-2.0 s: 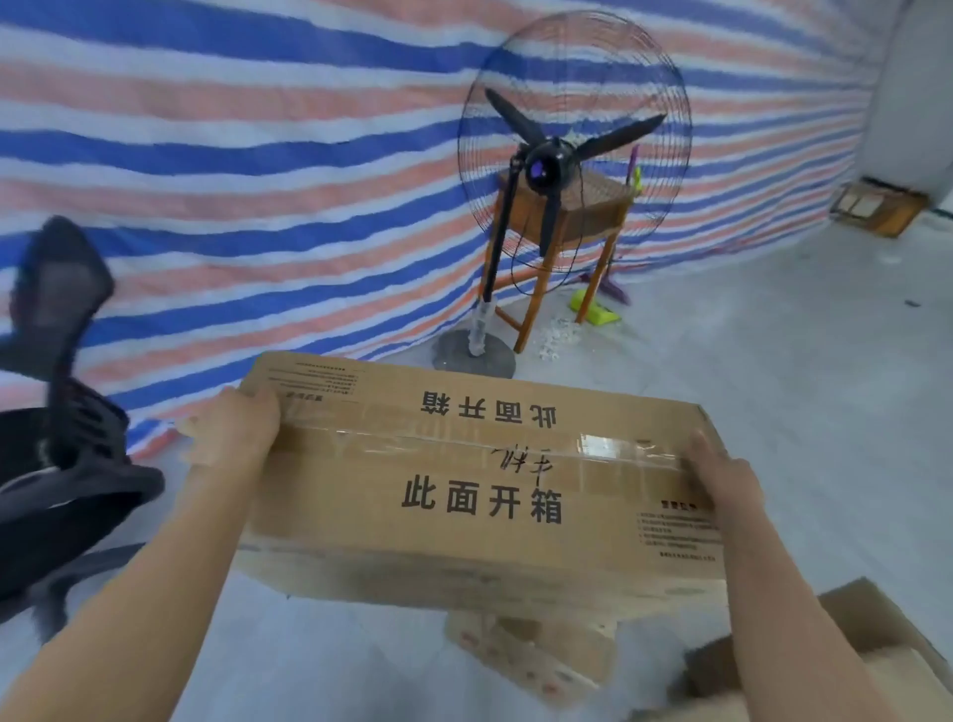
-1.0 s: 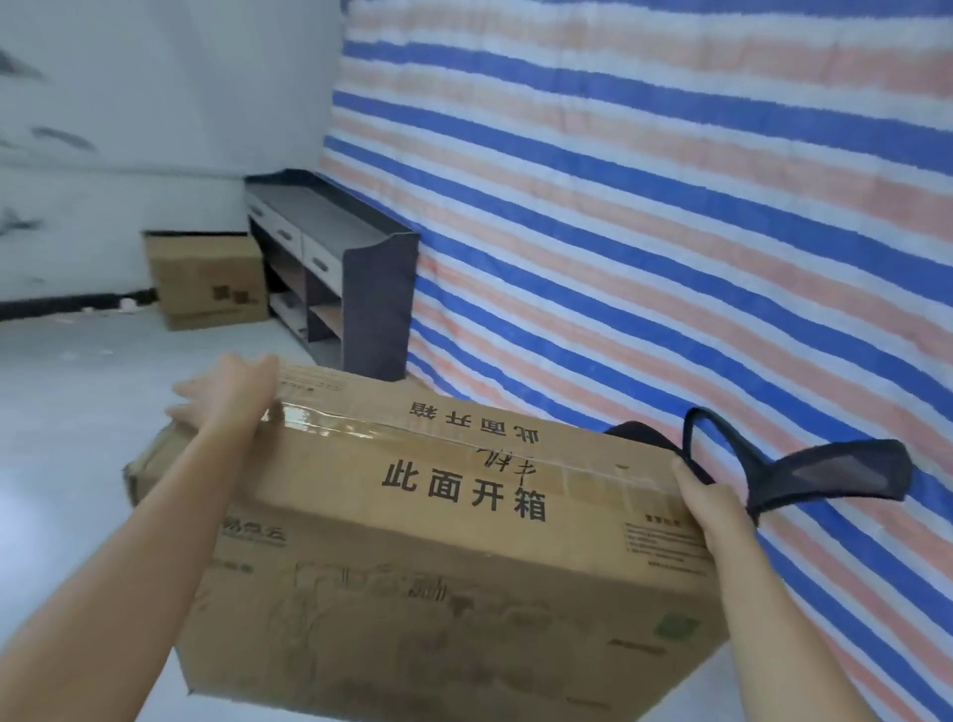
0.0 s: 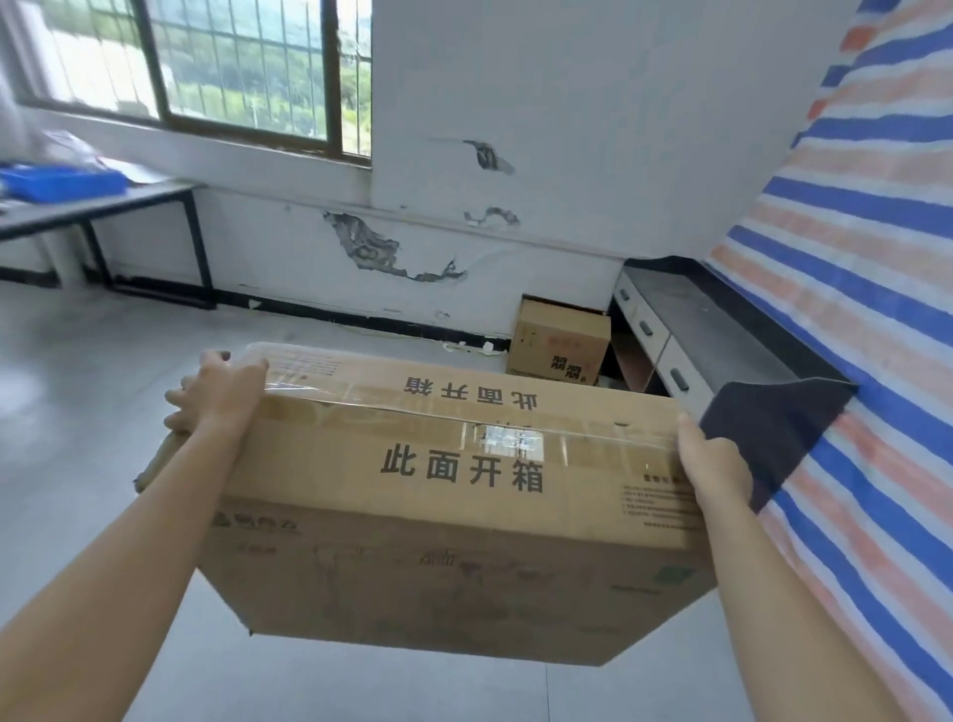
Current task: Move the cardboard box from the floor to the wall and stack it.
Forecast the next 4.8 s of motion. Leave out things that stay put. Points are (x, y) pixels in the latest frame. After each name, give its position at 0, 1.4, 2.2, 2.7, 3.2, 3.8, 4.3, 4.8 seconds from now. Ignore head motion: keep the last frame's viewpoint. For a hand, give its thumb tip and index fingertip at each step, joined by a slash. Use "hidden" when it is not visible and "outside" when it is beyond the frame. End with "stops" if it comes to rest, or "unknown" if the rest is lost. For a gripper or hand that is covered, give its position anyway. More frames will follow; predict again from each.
long taped cardboard box marked 此面开箱: (447, 499) (434, 284) (431, 256) (436, 238) (458, 242) (469, 256) (469, 266) (467, 281)
left hand: (256, 362)/(229, 356) (344, 260)/(330, 260) (369, 242)/(356, 248) (384, 234)/(374, 240) (407, 239)/(399, 243) (420, 253)/(415, 257) (428, 268)/(428, 265) (435, 290)/(424, 282)
right hand: (695, 416)/(699, 453) (534, 271)/(545, 292) (496, 253)/(503, 267) (498, 245)/(505, 258) (507, 251)/(514, 262) (517, 274)/(522, 280) (516, 283)/(520, 289) (488, 297)/(501, 293)

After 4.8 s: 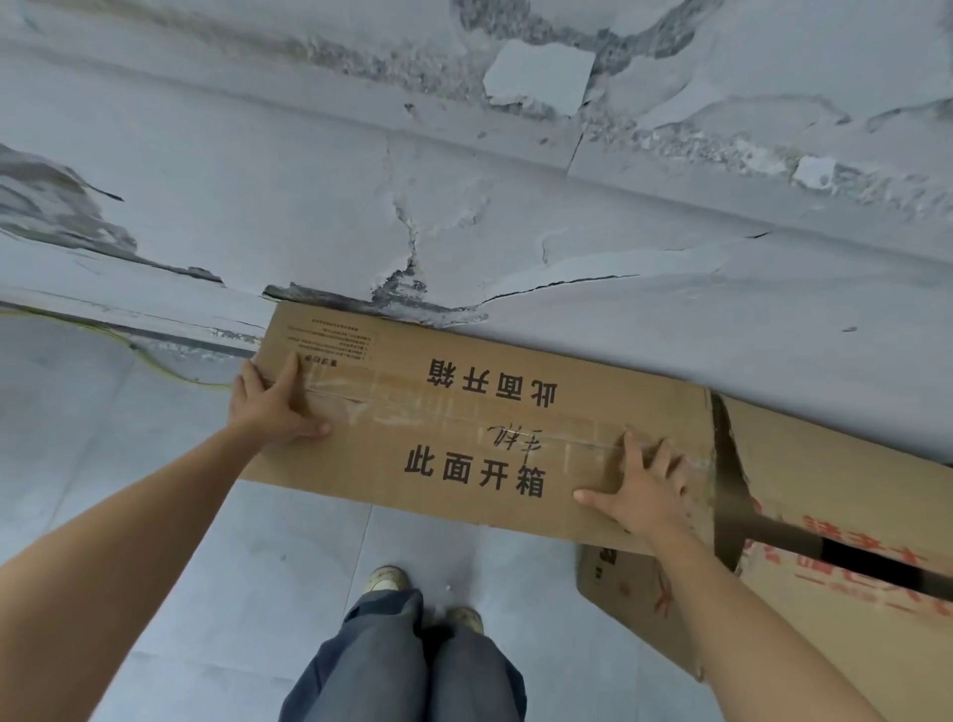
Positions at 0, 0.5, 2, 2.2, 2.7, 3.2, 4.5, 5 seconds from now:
long taped cardboard box marked 此面开箱: (476, 432) (470, 457) outside outside hidden hidden hidden hidden
left hand: (330, 426)/(290, 351) (288, 486)/(270, 455) outside outside unknown
right hand: (572, 489)/(632, 427) (569, 546)/(612, 478) unknown

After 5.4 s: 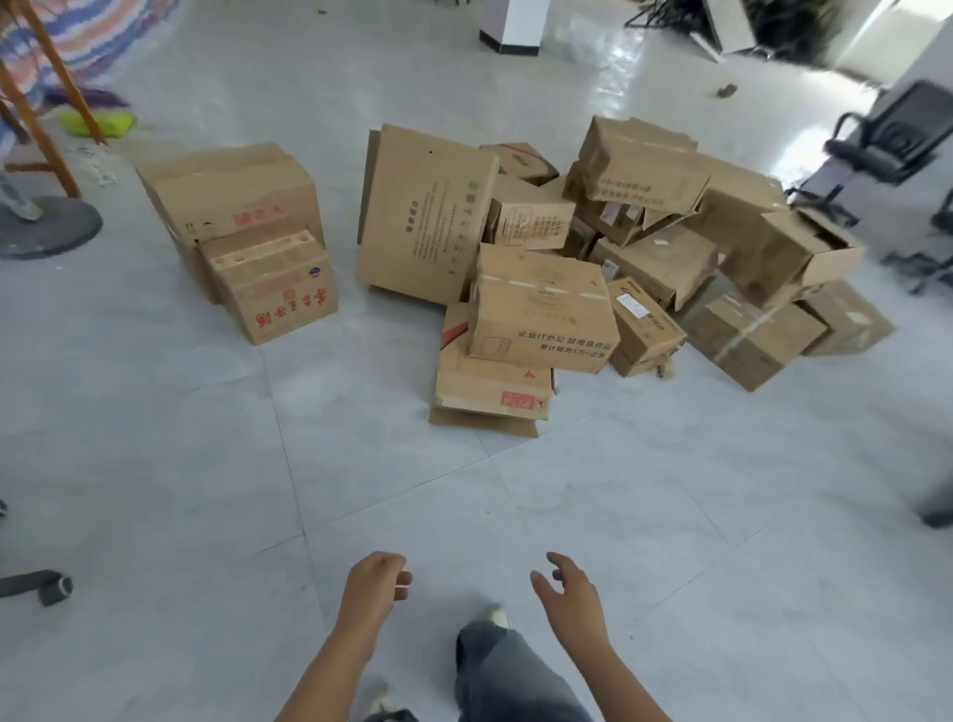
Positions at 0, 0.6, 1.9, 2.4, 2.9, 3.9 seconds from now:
cardboard box with computer tower drawing: (542, 308) (542, 308) (542, 308) (542, 308) (535, 304) (625, 263)
left hand: (400, 560)/(408, 567) (451, 351)/(454, 355) (506, 278)/(515, 276) (533, 289)/(538, 286) (491, 325)/(467, 323) (585, 173)/(572, 169)
right hand: (534, 572)/(545, 551) (580, 349)/(584, 347) (620, 300)/(625, 307) (631, 301)/(632, 307) (604, 339)/(612, 340) (732, 237)/(732, 233)

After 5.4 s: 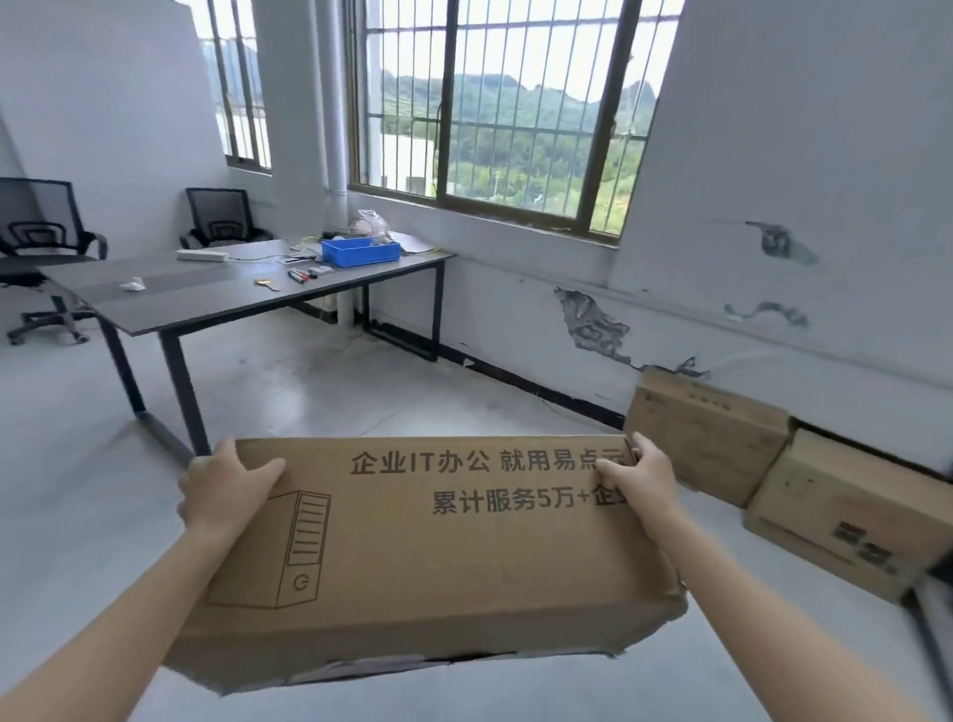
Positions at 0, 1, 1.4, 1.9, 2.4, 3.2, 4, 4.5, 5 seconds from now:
cardboard box with computer tower drawing: (432, 554) (619, 449) (664, 432) (693, 408) (714, 393) (716, 407) (700, 434) stops
left hand: (278, 460)/(232, 439) (554, 376)/(547, 384) (595, 367)/(585, 373) (630, 364)/(624, 372) (655, 355)/(648, 357) (661, 376)/(654, 376) (654, 405)/(646, 404) (662, 418)/(646, 414) (678, 388)/(678, 393)
right hand: (599, 460)/(627, 439) (768, 461)/(767, 468) (791, 458)/(791, 458) (797, 421)/(797, 423) (808, 409)/(812, 413) (789, 425)/(795, 430) (761, 445)/(765, 449) (740, 442)/(754, 442) (751, 408)/(757, 416)

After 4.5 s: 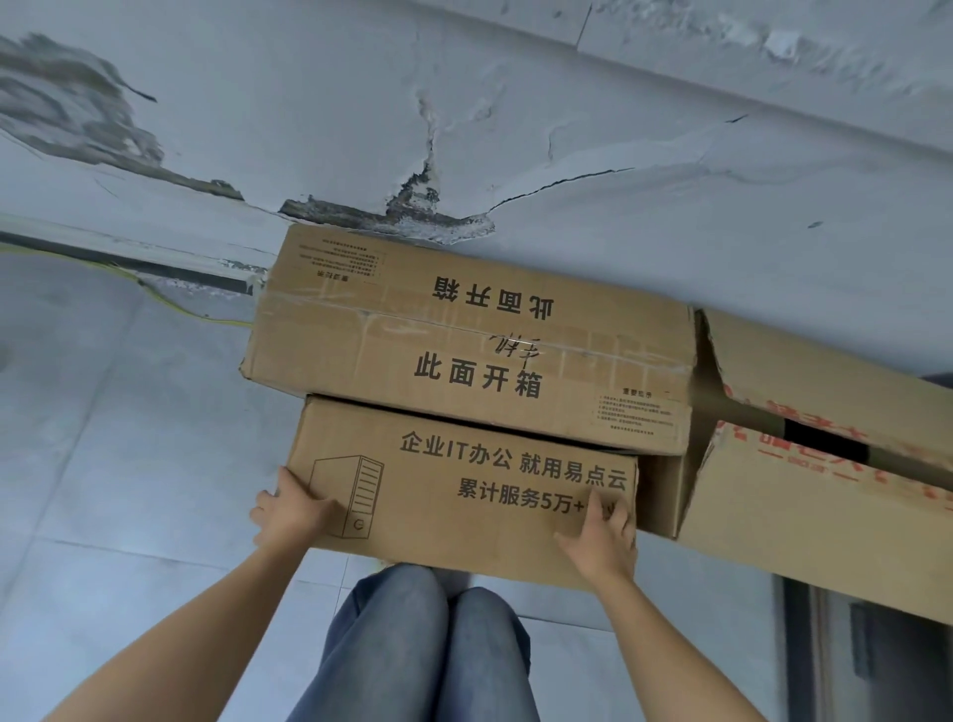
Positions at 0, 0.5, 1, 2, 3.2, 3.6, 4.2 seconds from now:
left hand: (332, 502)/(290, 483) (263, 631)/(275, 629) outside unknown
right hand: (557, 527)/(597, 484) (579, 660)/(602, 621) outside unknown

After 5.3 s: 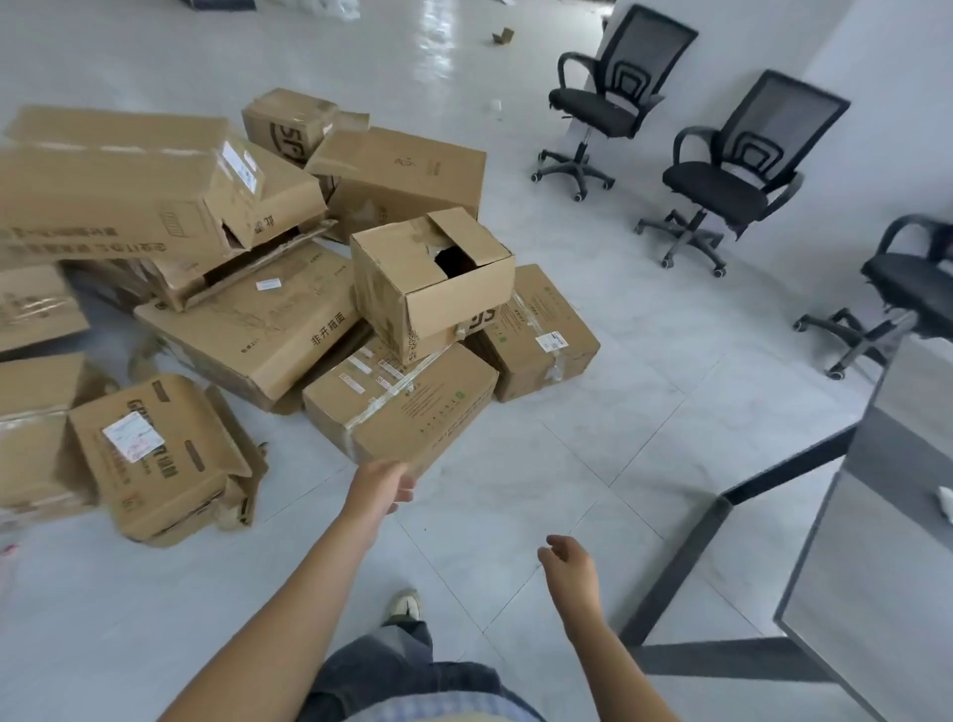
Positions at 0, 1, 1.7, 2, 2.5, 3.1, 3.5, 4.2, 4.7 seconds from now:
cardboard box with computer tower drawing and white tape strips: (399, 402) (399, 402) (412, 405) (410, 412) (433, 399) (475, 368) (436, 320) (316, 306) (219, 481)
left hand: (399, 470)/(409, 472) (436, 361)/(441, 364) (391, 428)/(370, 442) (401, 453)/(383, 467) (384, 427)/(373, 428) (376, 334)/(349, 374) (324, 286)/(302, 309) (200, 321)/(223, 323) outside
right hand: (542, 553)/(545, 538) (536, 332)/(530, 334) (483, 369)/(489, 360) (486, 379)/(490, 373) (500, 338)/(495, 337) (523, 258)/(518, 252) (505, 191)/(507, 187) (403, 118)/(393, 114) (198, 219)/(169, 222)

